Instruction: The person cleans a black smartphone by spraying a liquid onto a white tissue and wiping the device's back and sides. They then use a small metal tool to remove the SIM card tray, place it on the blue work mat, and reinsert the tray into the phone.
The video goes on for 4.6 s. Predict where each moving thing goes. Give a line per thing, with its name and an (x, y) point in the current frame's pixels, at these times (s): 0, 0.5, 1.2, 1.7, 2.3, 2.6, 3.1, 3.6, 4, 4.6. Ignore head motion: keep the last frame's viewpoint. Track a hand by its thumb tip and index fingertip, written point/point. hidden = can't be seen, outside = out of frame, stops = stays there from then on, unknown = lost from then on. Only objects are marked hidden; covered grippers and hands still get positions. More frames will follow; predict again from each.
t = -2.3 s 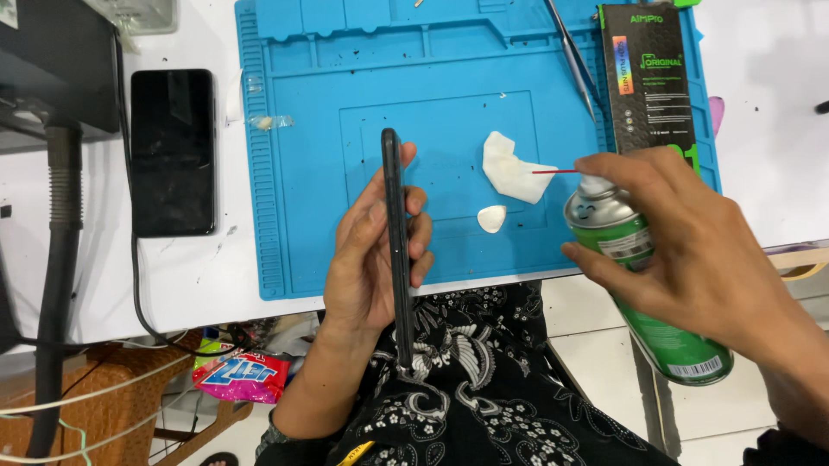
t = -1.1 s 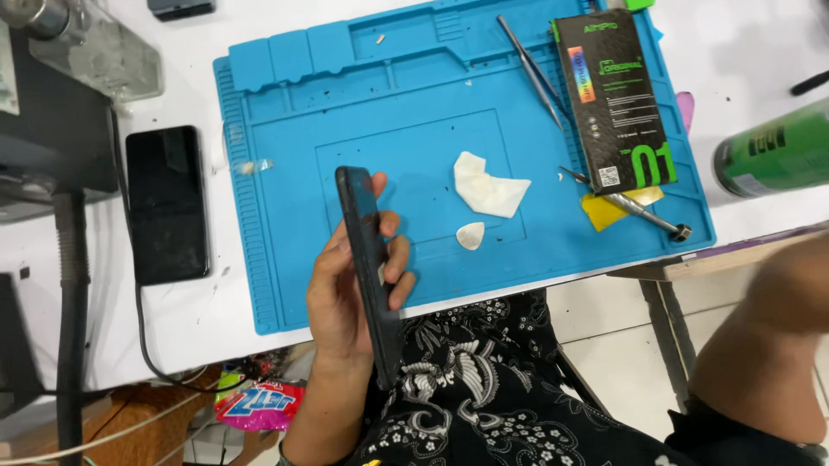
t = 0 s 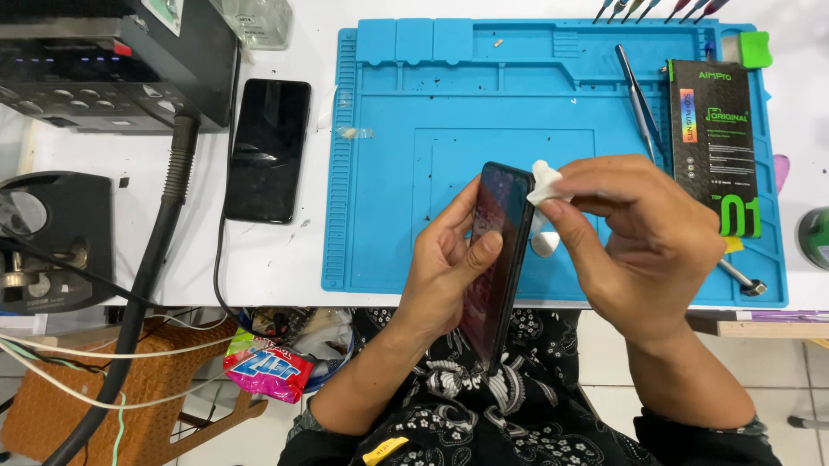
black smartphone with pink wallpaper: (497, 263) (497, 260) (492, 257) (486, 256) (482, 250) (484, 245) (470, 215) (455, 198) (449, 193) (444, 196)
white tissue: (544, 183) (525, 221) (512, 229) (542, 265) (477, 389) (526, 244) (527, 340) (504, 281) (495, 292) (481, 234)
left hand: (498, 244)/(493, 178) (501, 242)/(491, 176) (493, 237)/(481, 177) (483, 227)/(474, 175) (474, 222)/(473, 177) (478, 217)/(473, 173) (461, 191)/(443, 143) (449, 185)/(402, 137) (435, 178)/(399, 138) (434, 178)/(403, 138)
right hand: (547, 202)/(558, 197) (542, 222)/(529, 224) (520, 235)/(520, 235) (560, 275)/(562, 272) (505, 389)/(485, 384) (535, 258)/(540, 246) (543, 348)/(539, 338) (507, 289)/(517, 291) (493, 297)/(502, 295) (487, 253)/(495, 251)

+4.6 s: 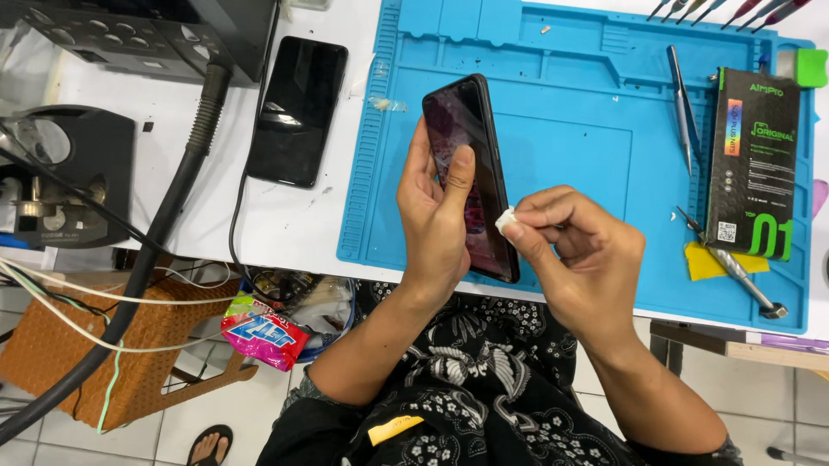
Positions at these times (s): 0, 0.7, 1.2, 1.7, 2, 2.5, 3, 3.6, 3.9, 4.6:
black smartphone with pink wallpaper: (473, 177) (466, 184) (472, 189) (516, 214) (511, 207) (502, 173) (523, 174) (498, 211) (497, 213) (567, 210)
white tissue: (506, 220) (496, 258) (552, 322) (523, 247) (529, 232) (656, 232) (671, 210) outside outside outside
left hand: (468, 157)/(437, 114) (458, 164)/(425, 118) (458, 161)/(447, 118) (513, 186)/(498, 126) (506, 175)/(492, 125) (497, 171)/(483, 126) (520, 181)/(507, 152) (496, 204)/(488, 179) (494, 206)/(486, 183) (587, 224)/(579, 182)
right hand: (511, 241)/(519, 239) (501, 270)/(509, 269) (558, 332)/(568, 323) (526, 255)/(540, 254) (543, 250)/(555, 246) (679, 247)/(695, 237) (697, 216)/(688, 205) outside outside (605, 248)/(599, 185)

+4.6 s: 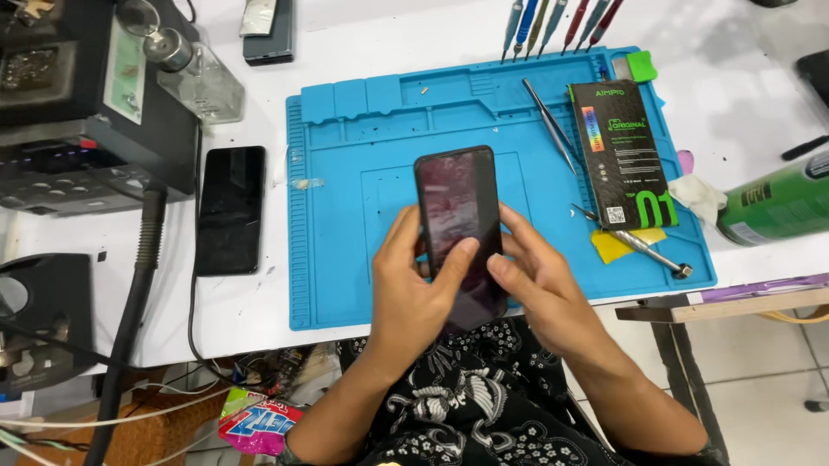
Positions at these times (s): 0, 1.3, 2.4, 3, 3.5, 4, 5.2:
black smartphone with pink wallpaper: (461, 237) (390, 270) (412, 254) (415, 254) (410, 251) (397, 255) (393, 228)
SIM ejector pin with blue grip: hidden (624, 73) (513, 260) (508, 289) (491, 294) (483, 287) (498, 247)
left hand: (469, 246)/(458, 213) (354, 255)/(347, 226) (399, 231)/(382, 197) (397, 232)/(377, 195) (392, 233)/(365, 196) (383, 246)/(341, 216) (386, 229)/(339, 191)
right hand: (501, 260)/(492, 207) (632, 91)/(622, 110) (507, 274)/(515, 256) (503, 308)/(519, 291) (492, 300)/(506, 292) (489, 292)/(505, 285) (487, 261)/(504, 252)

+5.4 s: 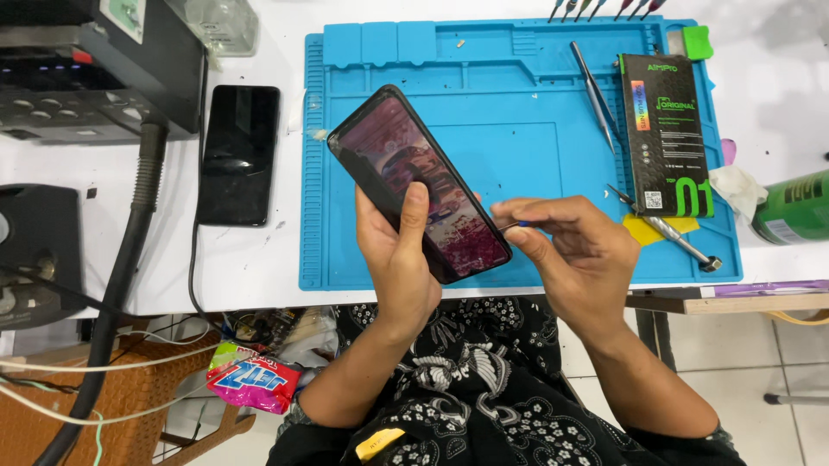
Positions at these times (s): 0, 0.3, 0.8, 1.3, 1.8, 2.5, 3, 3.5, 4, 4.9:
black smartphone with pink wallpaper: (420, 186) (396, 195) (389, 196) (399, 198) (373, 190) (388, 197) (404, 194) stops
SIM ejector pin with blue grip: (521, 224) (492, 237) (479, 240) (482, 244) (527, 201) (509, 192) (510, 214) (567, 184) (583, 211) (551, 188)
SIM card tray: hidden hidden hidden (473, 253) (499, 217) (482, 204) (497, 224) (469, 161) (534, 212) (441, 79)
left hand: (418, 196)/(389, 159) (420, 200)/(381, 163) (424, 206)/(378, 172) (423, 207)/(386, 174) (394, 200)/(354, 162) (411, 204)/(365, 173) (490, 230)/(493, 231) (468, 171)/(461, 177) (522, 219)/(516, 217) (446, 88)/(428, 93)
right hand: (516, 235)/(521, 225) (502, 250)/(490, 238) (489, 243)/(476, 253) (496, 239)/(481, 252) (536, 200)/(522, 213) (519, 196)/(507, 198) (533, 211)/(522, 217) (582, 188)/(568, 188) (590, 221)/(581, 213) (567, 196)/(557, 196)

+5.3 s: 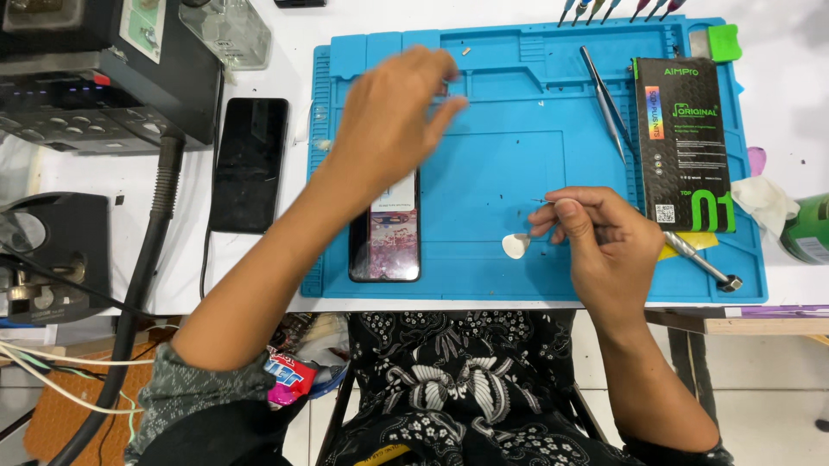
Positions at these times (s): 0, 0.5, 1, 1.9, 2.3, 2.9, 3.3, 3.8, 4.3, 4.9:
black smartphone with pink wallpaper: (386, 220) (386, 220) (386, 220) (386, 220) (386, 220) (386, 220) (386, 220) (386, 220) (386, 220) (378, 187)
SIM ejector pin with blue grip: (545, 202) (540, 215) (529, 247) (530, 314) (593, 231) (552, 216) (557, 211) (681, 113) (680, 23) hidden
left hand: (465, 114)/(450, 95) (531, 227)/(513, 236) (515, 267)/(512, 278) (520, 327)/(504, 338) (455, 210)/(432, 232) (437, 74)/(425, 93) (422, 59)/(426, 73) (428, 251)/(420, 246) (367, 262)/(363, 253) (422, 230)/(341, 177)
right hand: (566, 202)/(551, 206) (553, 217)/(541, 227) (540, 253)/(533, 256) (553, 315)/(551, 325) (612, 235)/(609, 240) (568, 223)/(567, 231) (569, 219)/(566, 224) (664, 128)/(695, 112) (687, 39)/(693, 25) (593, 171)/(593, 146)

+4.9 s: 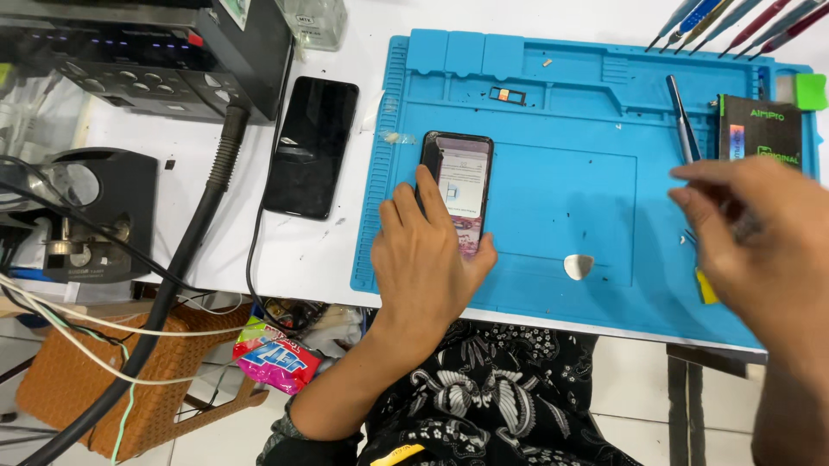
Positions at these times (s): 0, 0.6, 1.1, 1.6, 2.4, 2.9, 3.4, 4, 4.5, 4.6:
black smartphone with pink wallpaper: (456, 192) (500, 189) (501, 195) (498, 205) (474, 203) (473, 208) (468, 206) (450, 222) (435, 223) (434, 227)
shiny triangular opening pick: (578, 267) (578, 265) (583, 272) (594, 259) (567, 271) (568, 271) (562, 265) (546, 257) (527, 250) (524, 252)
left hand: (488, 240)/(420, 176) (487, 219)/(520, 210) (516, 225)/(504, 210) (533, 241)/(499, 189) (519, 239)/(471, 188) (525, 246)/(471, 196) (523, 244)/(461, 187) (521, 257)/(455, 212) (515, 261)/(442, 215) (514, 262)/(445, 220)
right hand: (679, 206)/(683, 181) (594, 282)/(590, 264) (596, 289)/(605, 263) (607, 272)/(625, 261) (577, 276)/(576, 271) (577, 281)/(570, 274) (571, 272)/(569, 271) (557, 265)/(557, 261) (539, 257)/(538, 256) (535, 255)/(536, 255)

